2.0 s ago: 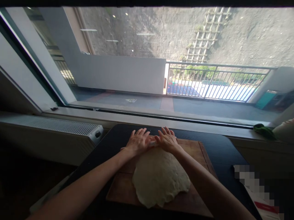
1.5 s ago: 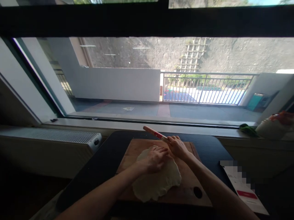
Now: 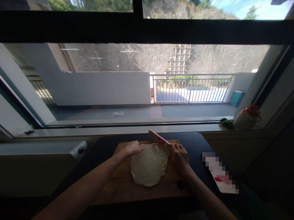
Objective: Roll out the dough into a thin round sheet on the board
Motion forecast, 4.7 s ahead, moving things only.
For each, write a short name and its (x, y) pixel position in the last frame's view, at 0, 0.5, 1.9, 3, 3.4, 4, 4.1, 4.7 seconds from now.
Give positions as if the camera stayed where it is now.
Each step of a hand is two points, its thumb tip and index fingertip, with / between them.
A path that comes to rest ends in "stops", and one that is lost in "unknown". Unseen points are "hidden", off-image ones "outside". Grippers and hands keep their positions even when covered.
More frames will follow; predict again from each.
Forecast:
wooden rolling pin with red and white label: (163, 141) (161, 142) (140, 155) (140, 157) (140, 156) (141, 156) (141, 153) (142, 150)
pale sheet of dough: (149, 164) (149, 167) (140, 174) stops
left hand: (145, 149)/(140, 149) (138, 155)/(137, 155) (134, 154)/(134, 146) (136, 157)/(137, 147) (137, 154)/(137, 145) (139, 155)/(138, 145) (139, 148)/(137, 141) (139, 145)/(137, 139)
right hand: (173, 150)/(171, 146) (172, 151)/(170, 146) (147, 151)/(149, 144) (147, 158)/(149, 147) (146, 155)/(149, 145) (147, 157)/(150, 147) (147, 149)/(151, 142) (147, 146)/(152, 140)

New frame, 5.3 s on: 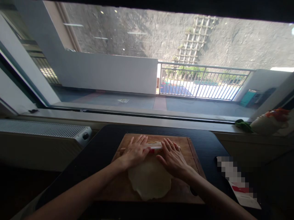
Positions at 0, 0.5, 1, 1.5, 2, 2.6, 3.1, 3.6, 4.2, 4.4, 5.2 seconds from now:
wooden rolling pin with red and white label: (151, 149) (151, 149) (151, 149) (151, 145) (152, 145) (157, 134) (174, 137) (175, 137) (164, 153) (161, 157) (162, 151)
pale sheet of dough: (150, 172) (150, 172) (150, 172) (150, 172) (150, 172) (153, 171) (153, 170) (152, 153) (150, 171) stops
left hand: (149, 147)/(148, 138) (151, 149)/(151, 138) (151, 147)/(151, 137) (150, 144)/(150, 135) (150, 143)/(149, 136) (152, 145)/(153, 142) (165, 148)/(164, 145) (146, 141)/(141, 140) (131, 145)/(130, 143) (147, 144)/(148, 136) (152, 142)/(150, 133)
right hand: (158, 154)/(161, 141) (158, 155)/(161, 140) (158, 149)/(161, 137) (158, 146)/(160, 136) (157, 144)/(160, 135) (165, 139)/(167, 140) (188, 146)/(185, 142) (187, 147)/(185, 143) (180, 159)/(177, 154) (173, 158)/(172, 151) (167, 146)/(169, 139)

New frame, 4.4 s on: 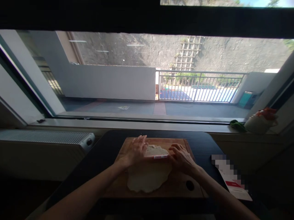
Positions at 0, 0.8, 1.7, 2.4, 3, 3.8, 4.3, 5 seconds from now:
wooden rolling pin with red and white label: (158, 157) (159, 152) (160, 153) (159, 152) (159, 156) (159, 148) (151, 150) (132, 153)
left hand: (145, 145)/(146, 139) (150, 144)/(149, 136) (151, 145)/(150, 138) (151, 144)/(150, 137) (152, 151)/(154, 142) (151, 136)/(152, 133) (139, 154)/(140, 150) (138, 142)/(136, 136)
right hand: (169, 158)/(168, 151) (164, 147)/(166, 141) (161, 148)/(164, 140) (160, 145)/(163, 139) (160, 152)/(161, 144) (165, 136)/(166, 138) (160, 142)/(161, 145) (147, 141)/(149, 135)

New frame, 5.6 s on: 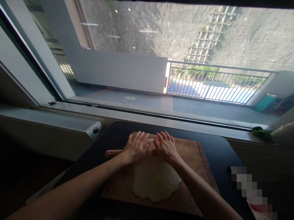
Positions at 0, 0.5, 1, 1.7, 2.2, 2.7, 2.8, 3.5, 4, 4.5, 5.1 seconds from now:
wooden rolling pin with red and white label: (139, 153) (139, 153) (138, 152) (141, 143) (143, 142) (147, 136) (162, 133) (184, 144) (184, 145) (182, 148) (169, 165)
pale sheet of dough: (155, 174) (155, 174) (155, 174) (155, 174) (155, 174) (158, 171) (158, 169) (150, 165) (162, 164) (167, 170) (164, 175)
left hand: (149, 144)/(149, 135) (150, 145)/(150, 137) (150, 145)/(152, 137) (151, 135)/(150, 129) (151, 129)/(149, 125) (147, 144)/(148, 144) (148, 145)/(149, 142) (146, 142)/(141, 142) (155, 164)/(152, 161) (151, 160)/(148, 159) (162, 158)/(163, 145)
right hand: (156, 141)/(158, 134) (156, 141)/(158, 134) (155, 141)/(157, 134) (157, 133)/(159, 128) (158, 129)/(160, 125) (156, 141)/(159, 140) (169, 140)/(171, 137) (194, 154)/(196, 152) (194, 154)/(196, 152) (196, 160)/(195, 156) (179, 157)/(178, 149)

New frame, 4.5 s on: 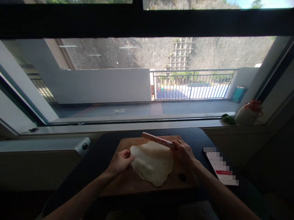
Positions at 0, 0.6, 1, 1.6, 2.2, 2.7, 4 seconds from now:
wooden rolling pin with red and white label: (162, 142) (152, 157) (150, 157) (151, 154) (151, 149) stops
left hand: (136, 157)/(135, 157) (147, 153)/(147, 143) (145, 151)/(147, 142) (147, 150)/(148, 142) (147, 141)/(146, 135) (147, 140)/(146, 135) (147, 143)/(147, 137)
right hand: (173, 148)/(173, 145) (159, 149)/(159, 143) (155, 148)/(156, 141) (154, 146)/(156, 140) (153, 138)/(156, 134) (154, 136)/(157, 133) (154, 139)/(156, 134)

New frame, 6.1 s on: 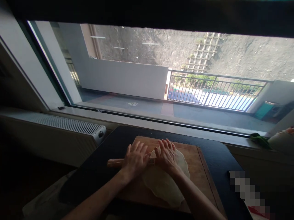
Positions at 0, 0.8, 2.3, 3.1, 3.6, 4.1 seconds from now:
wooden rolling pin with red and white label: (140, 163) (139, 156) (143, 155) (145, 149) (169, 146) (189, 157)
left hand: (150, 151)/(149, 145) (150, 177)/(155, 168) (138, 158)/(140, 146) (145, 147)/(144, 139) (166, 151)/(165, 145) (182, 143)/(177, 138)
right hand: (157, 146)/(159, 139) (155, 143)/(156, 140) (153, 159)/(154, 151) (159, 144)/(160, 139) (186, 144)/(186, 151) (205, 153)/(203, 152)

